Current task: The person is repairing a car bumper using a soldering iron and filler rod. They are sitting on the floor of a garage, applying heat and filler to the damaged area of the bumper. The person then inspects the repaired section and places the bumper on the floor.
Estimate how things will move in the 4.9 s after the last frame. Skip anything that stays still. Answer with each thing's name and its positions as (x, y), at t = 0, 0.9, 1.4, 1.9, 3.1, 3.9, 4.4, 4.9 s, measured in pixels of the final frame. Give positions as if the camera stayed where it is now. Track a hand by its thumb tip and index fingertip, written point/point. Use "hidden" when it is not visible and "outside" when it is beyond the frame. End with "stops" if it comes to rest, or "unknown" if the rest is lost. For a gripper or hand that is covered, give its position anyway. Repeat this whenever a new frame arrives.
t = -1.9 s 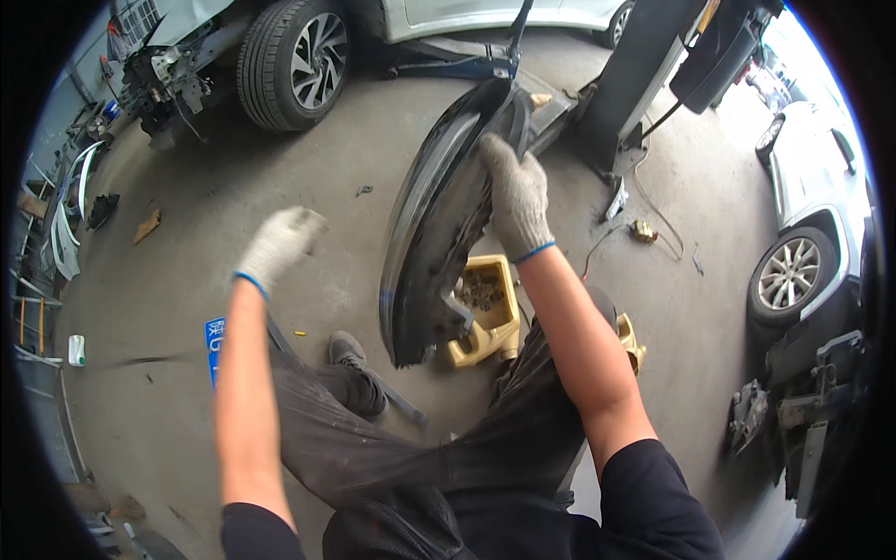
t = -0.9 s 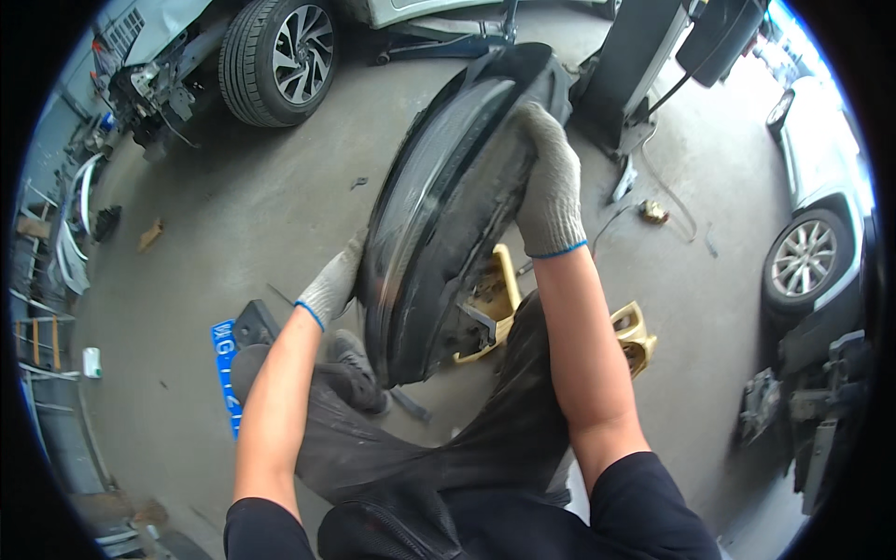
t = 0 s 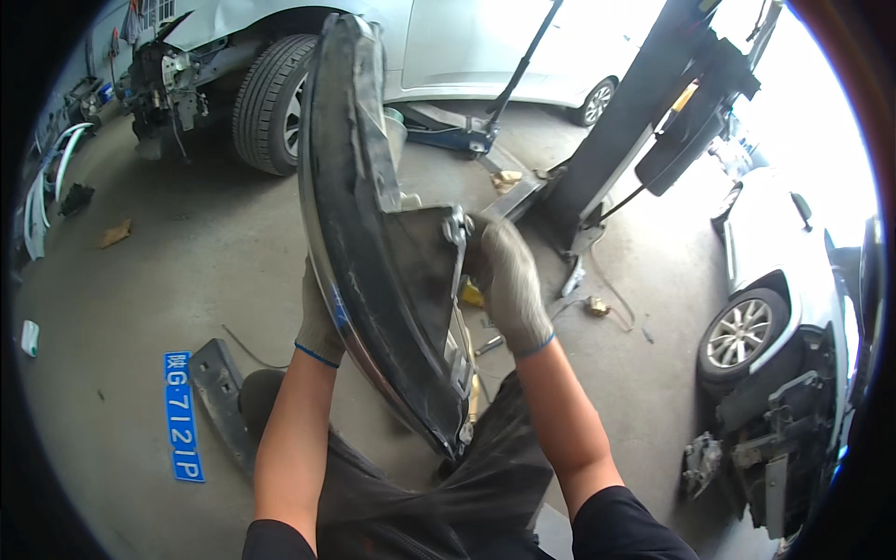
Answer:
car headlight assembly: (381, 252) (306, 274) (282, 241) (350, 258) (494, 257) (458, 248) (421, 237) (451, 245)
left hand: (308, 244)/(351, 229) (252, 264)/(275, 245) (237, 240)/(250, 225) (282, 227)/(294, 216) (393, 214)/(419, 208) (380, 220)/(378, 195) (340, 217)/(364, 208) (355, 222)/(391, 206)
right hand: (483, 221)/(458, 215) (406, 278)/(387, 248) (401, 269)/(389, 255) (449, 309)/(435, 307) (588, 339)/(551, 333) (571, 327)/(535, 313) (559, 339)/(557, 328) (577, 345)/(545, 338)

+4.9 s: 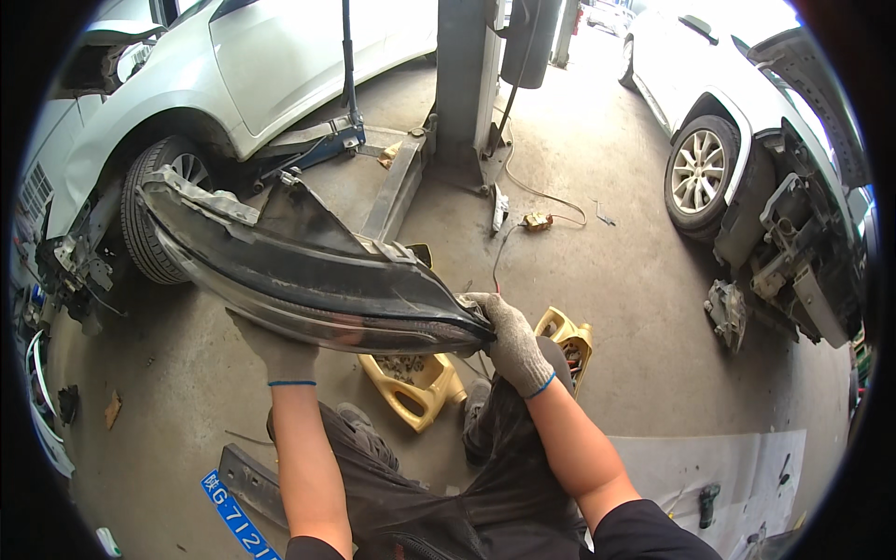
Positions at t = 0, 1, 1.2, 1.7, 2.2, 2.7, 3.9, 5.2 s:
car headlight assembly: (308, 273) (361, 242) (352, 239) (363, 209) (348, 237) (342, 242) (344, 260) (637, 93)
left hand: (228, 302)/(255, 265) (293, 254)/(321, 239) (292, 265)/(319, 243) (295, 263)/(329, 231) (275, 272)/(306, 235) (270, 269)/(307, 238) (257, 279)/(285, 250) (659, 102)/(655, 131)
right hand: (488, 294)/(456, 302) (499, 269)/(473, 283) (516, 286)/(497, 292) (511, 313)/(506, 303) (559, 279)/(502, 288) (547, 282)/(495, 289) (546, 285)/(536, 274) (746, 335)/(722, 315)

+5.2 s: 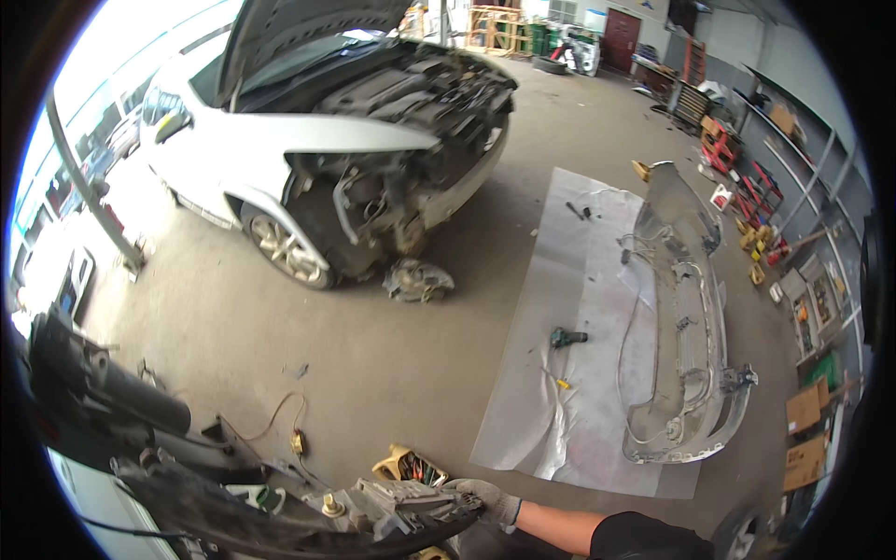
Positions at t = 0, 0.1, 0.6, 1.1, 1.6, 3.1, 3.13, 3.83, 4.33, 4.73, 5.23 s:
car headlight assembly: (301, 521) (283, 483) (379, 298) (438, 169) (466, 86) (561, 49) (564, 52) (623, 129) (663, 189) (671, 206) (671, 311)
left hand: (300, 502)/(309, 490) (301, 474)/(310, 461) (389, 287)/(399, 283) (441, 176)/(448, 179) (430, 85)/(432, 91) (561, 65)/(542, 70) (565, 66)/(546, 70) (670, 158)/(653, 164) (685, 200)/(698, 227) (678, 218)/(691, 246) (686, 329)/(673, 346)
right hand: (451, 491)/(434, 493) (468, 470)/(446, 472) (534, 357)/(513, 357) (537, 235)/(542, 223) (539, 115)/(525, 117) (540, 70)/(546, 78) (541, 72)/(548, 79) (571, 105)/(571, 114) (575, 162)/(577, 177) (571, 199)/(576, 215) (532, 282)/(532, 300)

